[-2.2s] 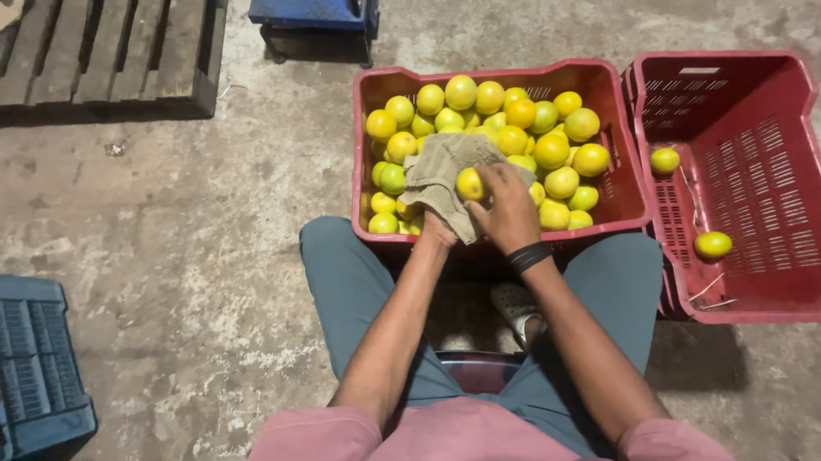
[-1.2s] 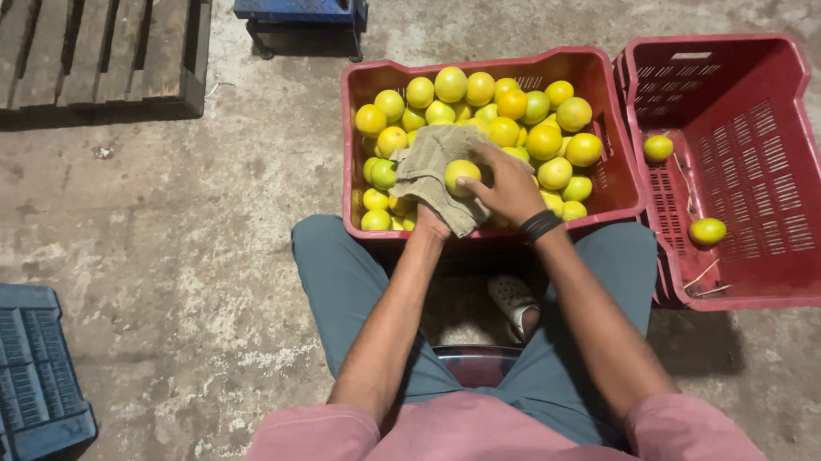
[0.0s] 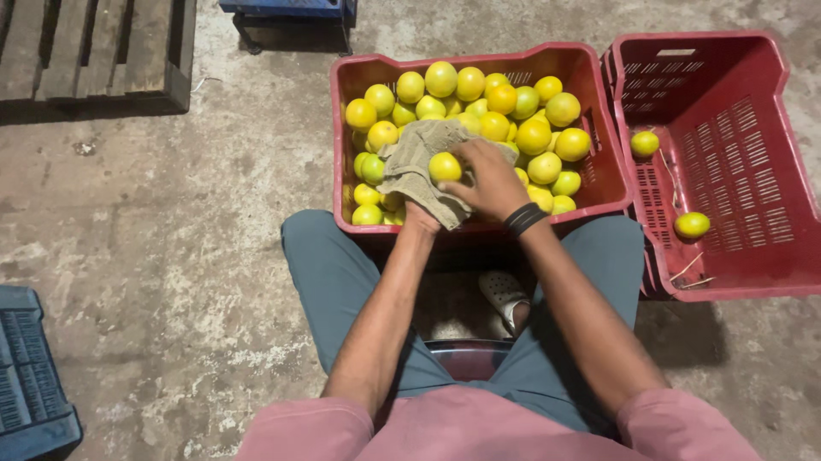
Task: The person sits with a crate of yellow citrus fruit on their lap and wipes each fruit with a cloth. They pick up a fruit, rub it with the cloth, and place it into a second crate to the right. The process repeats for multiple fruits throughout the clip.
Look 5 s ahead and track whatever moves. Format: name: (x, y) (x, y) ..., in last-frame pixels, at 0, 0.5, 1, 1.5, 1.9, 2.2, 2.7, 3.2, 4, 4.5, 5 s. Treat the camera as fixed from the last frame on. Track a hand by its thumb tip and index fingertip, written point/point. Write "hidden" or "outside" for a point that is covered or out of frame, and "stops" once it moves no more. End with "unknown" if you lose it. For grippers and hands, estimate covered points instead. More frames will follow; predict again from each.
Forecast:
beige cloth: (426, 163) (425, 164) (432, 164) (427, 165) (424, 166) (427, 166) (425, 165) (436, 165) (446, 152) (446, 155) (435, 153)
yellow citrus fruit: (445, 168) (450, 169) (457, 170) (453, 168) (450, 162) (452, 170) (452, 162) (490, 162) hidden hidden hidden
orange-yellow citrus fruit: (534, 136) (534, 136) (534, 136) (534, 136) (534, 136) (534, 136) (534, 136) (534, 136) (534, 136) (528, 133) (480, 146)
left hand: (421, 154)/(447, 148) (417, 157)/(445, 145) (433, 163)/(462, 157) (431, 159)/(460, 153) (427, 161)/(455, 153) (428, 160)/(458, 155) (428, 161)/(454, 150) (426, 161)/(452, 153) (409, 151)/(438, 137) stops
right hand: (447, 186)/(455, 155) (455, 161)/(467, 146) (463, 157)/(473, 177) (455, 174)/(464, 156) (452, 174)/(466, 149) (452, 172)/(467, 160) (451, 179)/(466, 148) (481, 171)/(514, 171) (663, 174)/(674, 168) (530, 156)/(524, 118) (478, 172)/(494, 128)

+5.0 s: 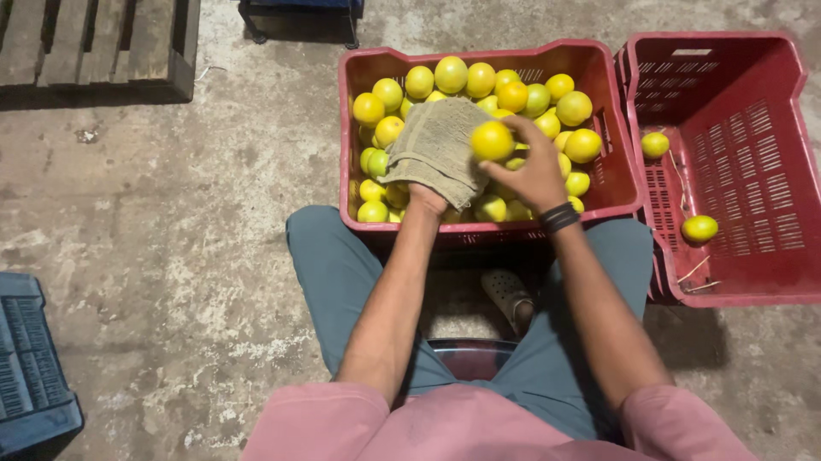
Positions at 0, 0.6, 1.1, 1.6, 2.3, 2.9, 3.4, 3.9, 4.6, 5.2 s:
orange-yellow citrus fruit: (491, 141) (453, 157) (460, 158) (456, 153) (456, 147) (460, 157) (456, 159) (458, 152) (464, 149) (460, 158)
right hand: (486, 168)/(504, 123) (460, 149)/(474, 151) (455, 162)/(474, 146) (462, 179)/(464, 141) (463, 164)/(471, 131) (459, 166)/(468, 131) (455, 179)/(465, 145) (464, 173)/(460, 136) (466, 177)/(462, 134) (460, 180)/(459, 137)

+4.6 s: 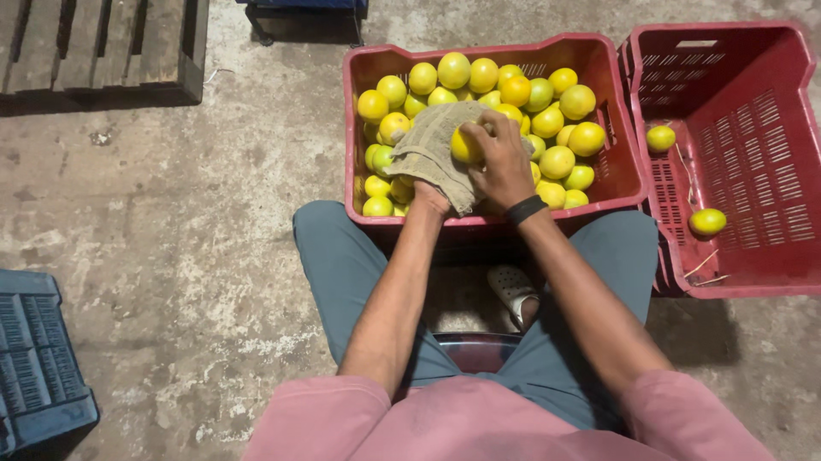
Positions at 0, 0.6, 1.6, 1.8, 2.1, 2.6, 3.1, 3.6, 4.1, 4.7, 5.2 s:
beige cloth: (436, 150) (434, 150) (436, 150) (438, 149) (437, 152) (443, 150) (458, 154) (449, 144) (447, 145) (435, 151) (437, 153)
orange-yellow citrus fruit: (467, 145) (464, 154) (456, 161) (463, 165) (467, 159) (468, 172) (559, 139) (653, 173) stops
greenish-yellow citrus fruit: (535, 147) (535, 147) (535, 147) (535, 147) (535, 147) (535, 147) (535, 147) (535, 147) (521, 146) (450, 155) (447, 156)
left hand: (427, 139)/(462, 127) (425, 139)/(461, 129) (427, 142)/(459, 132) (429, 142)/(462, 136) (431, 144)/(461, 136) (426, 143)/(462, 139) (424, 146)/(457, 134) (410, 152)/(439, 136) (412, 154)/(438, 139) (423, 149)/(453, 137) (429, 145)/(458, 136)
right hand: (470, 173)/(465, 130) (463, 176)/(462, 133) (459, 184)/(456, 136) (463, 180)/(462, 134) (460, 182)/(466, 133) (468, 190)/(466, 154) (541, 159)/(574, 126) (703, 148)/(711, 141) (505, 163)/(518, 133) (464, 181)/(468, 141) (476, 156)/(480, 147)

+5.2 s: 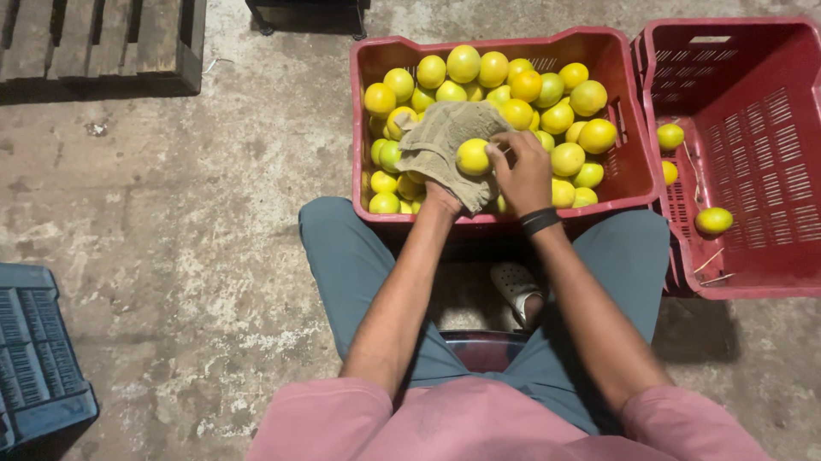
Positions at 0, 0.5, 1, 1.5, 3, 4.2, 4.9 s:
greenish-yellow citrus fruit: (473, 156) (474, 161) (493, 171) (494, 153) (463, 165) (460, 169) (473, 155)
right hand: (488, 151)/(492, 142) (474, 158)/(479, 153) (480, 188)/(482, 148) (476, 175)/(483, 147) (470, 183)/(471, 146) (475, 178)/(473, 150) (471, 179)/(480, 141)

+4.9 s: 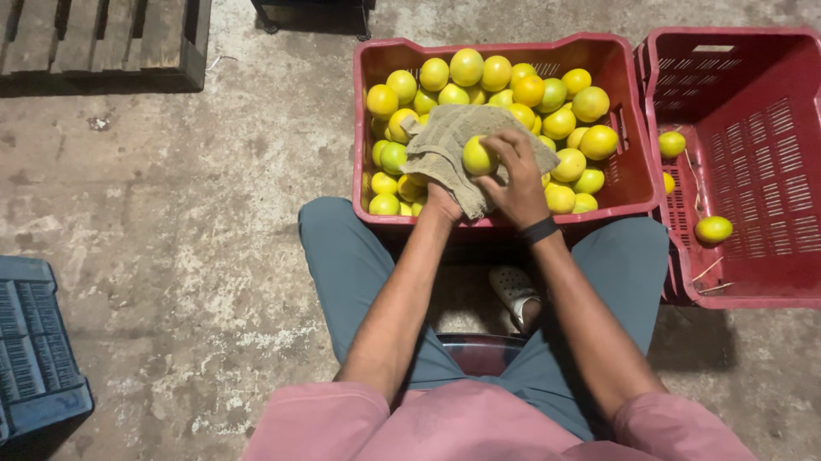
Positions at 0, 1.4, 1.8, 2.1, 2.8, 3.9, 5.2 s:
beige cloth: (453, 152) (449, 152) (454, 149) (450, 148) (458, 152) (474, 156) (467, 158)
greenish-yellow citrus fruit: (480, 155) (479, 150) (471, 172) (475, 163) (495, 167) (730, 151) hidden
right hand: (474, 181)/(483, 144) (482, 179)/(480, 147) (477, 179)/(477, 152) (482, 187)/(477, 159) (484, 188)/(493, 148) (703, 166)/(749, 146) (553, 182)/(569, 153)

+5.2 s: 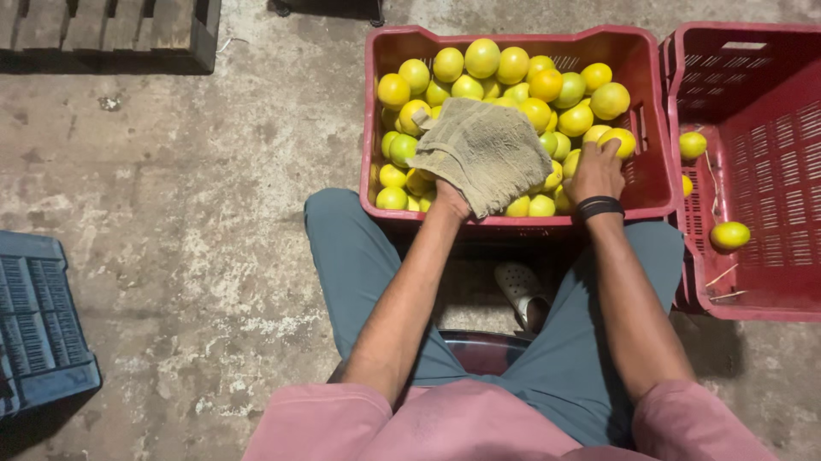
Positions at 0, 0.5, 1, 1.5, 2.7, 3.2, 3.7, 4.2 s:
beige cloth: (481, 152) (477, 150) (462, 144) stops
pale yellow citrus fruit: (580, 164) (579, 150) (483, 167) (492, 174) (486, 174) (487, 175) (484, 169) (480, 169)
right hand: (569, 181)/(587, 151) (565, 163)/(597, 136) (482, 191)/(487, 149) (491, 168)/(513, 160) (503, 165)/(516, 170) (496, 159)/(509, 170) (481, 178)/(497, 153) (483, 191)/(493, 152)

